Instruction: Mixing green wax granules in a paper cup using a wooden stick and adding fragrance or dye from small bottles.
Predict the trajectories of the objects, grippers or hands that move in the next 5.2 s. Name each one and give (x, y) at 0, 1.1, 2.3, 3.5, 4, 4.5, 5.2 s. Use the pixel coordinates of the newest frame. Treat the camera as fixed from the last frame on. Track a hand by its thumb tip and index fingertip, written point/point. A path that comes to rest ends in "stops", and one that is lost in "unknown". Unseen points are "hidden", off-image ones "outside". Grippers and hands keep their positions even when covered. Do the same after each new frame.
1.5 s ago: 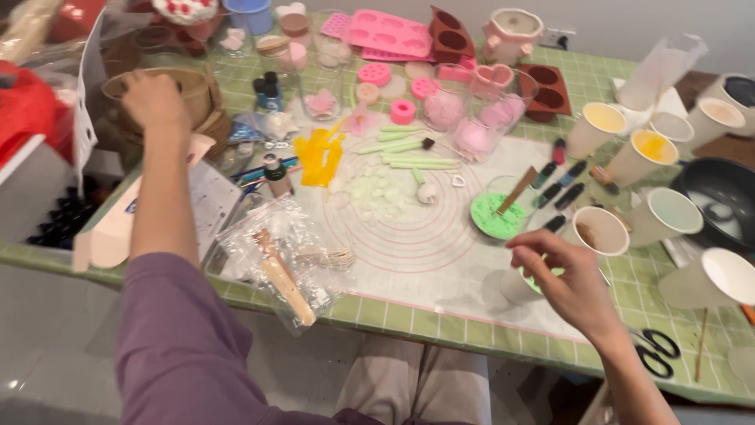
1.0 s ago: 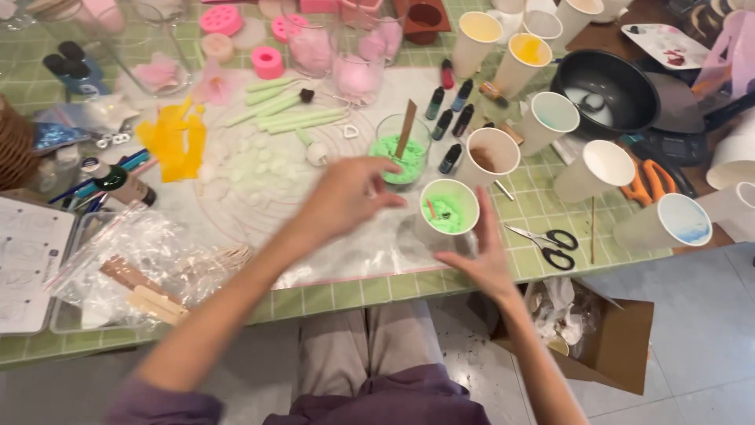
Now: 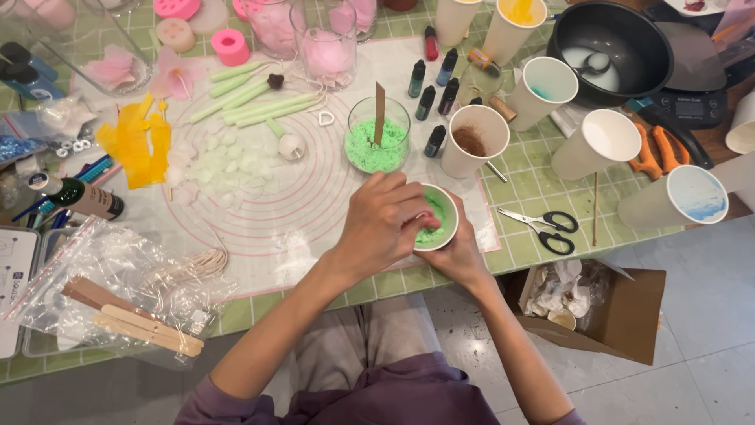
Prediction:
small pink-handled stirring spoon: (431, 222) (409, 217) (409, 219) (412, 214) (432, 223) (419, 213) (422, 208)
left hand: (426, 217)/(426, 220) (412, 213)/(406, 212) (409, 216)/(405, 220) (416, 210)/(414, 213) (429, 220)/(428, 220) (422, 211)/(419, 212) (427, 205)/(418, 211)

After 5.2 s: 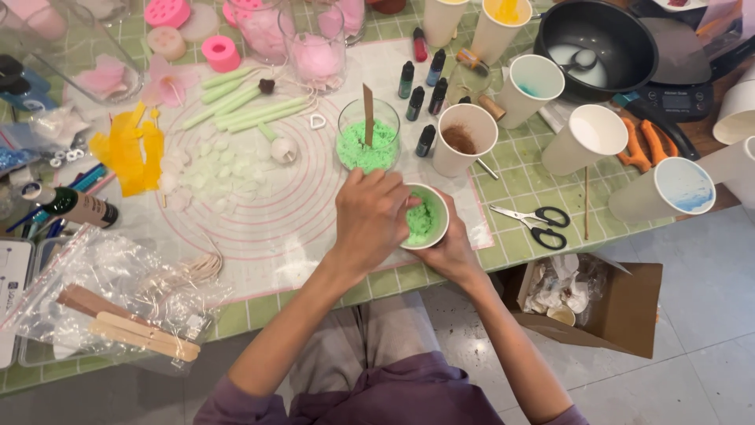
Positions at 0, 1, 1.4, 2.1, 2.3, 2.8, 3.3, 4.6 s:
small pink-handled stirring spoon: (413, 204) (425, 200) (417, 194) (426, 217) (413, 198) (406, 207) (418, 216) (419, 204)

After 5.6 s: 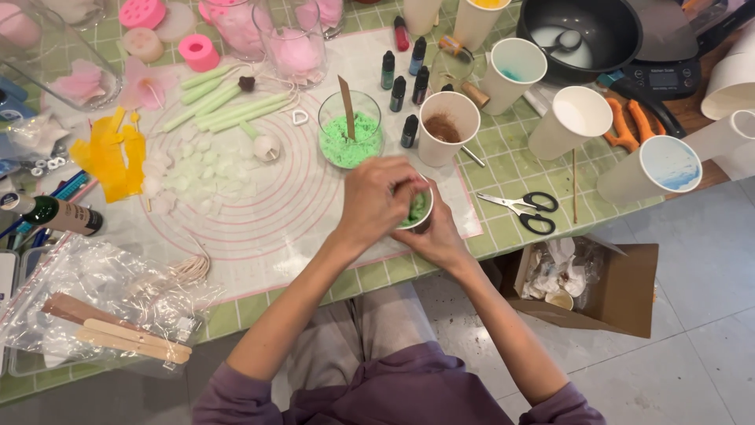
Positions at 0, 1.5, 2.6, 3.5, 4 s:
small pink-handled stirring spoon: (416, 189) (412, 212) (391, 199) (394, 187) (435, 201)
left hand: (417, 184)/(411, 189) (410, 212)/(410, 211) (392, 197)/(381, 200) (396, 188)/(378, 191) (435, 200)/(423, 204)
right hand: (387, 227)/(408, 173) (391, 227)/(407, 176) (387, 234)/(410, 179) (387, 231)/(413, 174) (398, 228)/(412, 194)

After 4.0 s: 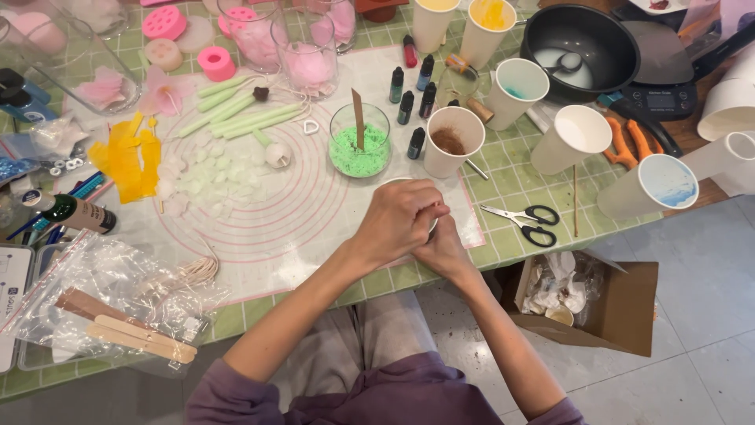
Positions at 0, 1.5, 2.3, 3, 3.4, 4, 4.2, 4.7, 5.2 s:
small pink-handled stirring spoon: (439, 210) (405, 206) (401, 213) (396, 215) (402, 223) (396, 215) (412, 221) (398, 215) (396, 226)
left hand: (439, 209)/(427, 212) (412, 201)/(407, 198) (400, 210)/(396, 209) (402, 213)/(394, 213) (400, 218)/(395, 216) (397, 211)/(387, 213) (406, 219)/(406, 219) (394, 217)/(390, 214) (398, 220)/(389, 221)
right hand: (402, 237)/(416, 204) (390, 241)/(414, 184) (390, 238)/(413, 186) stops

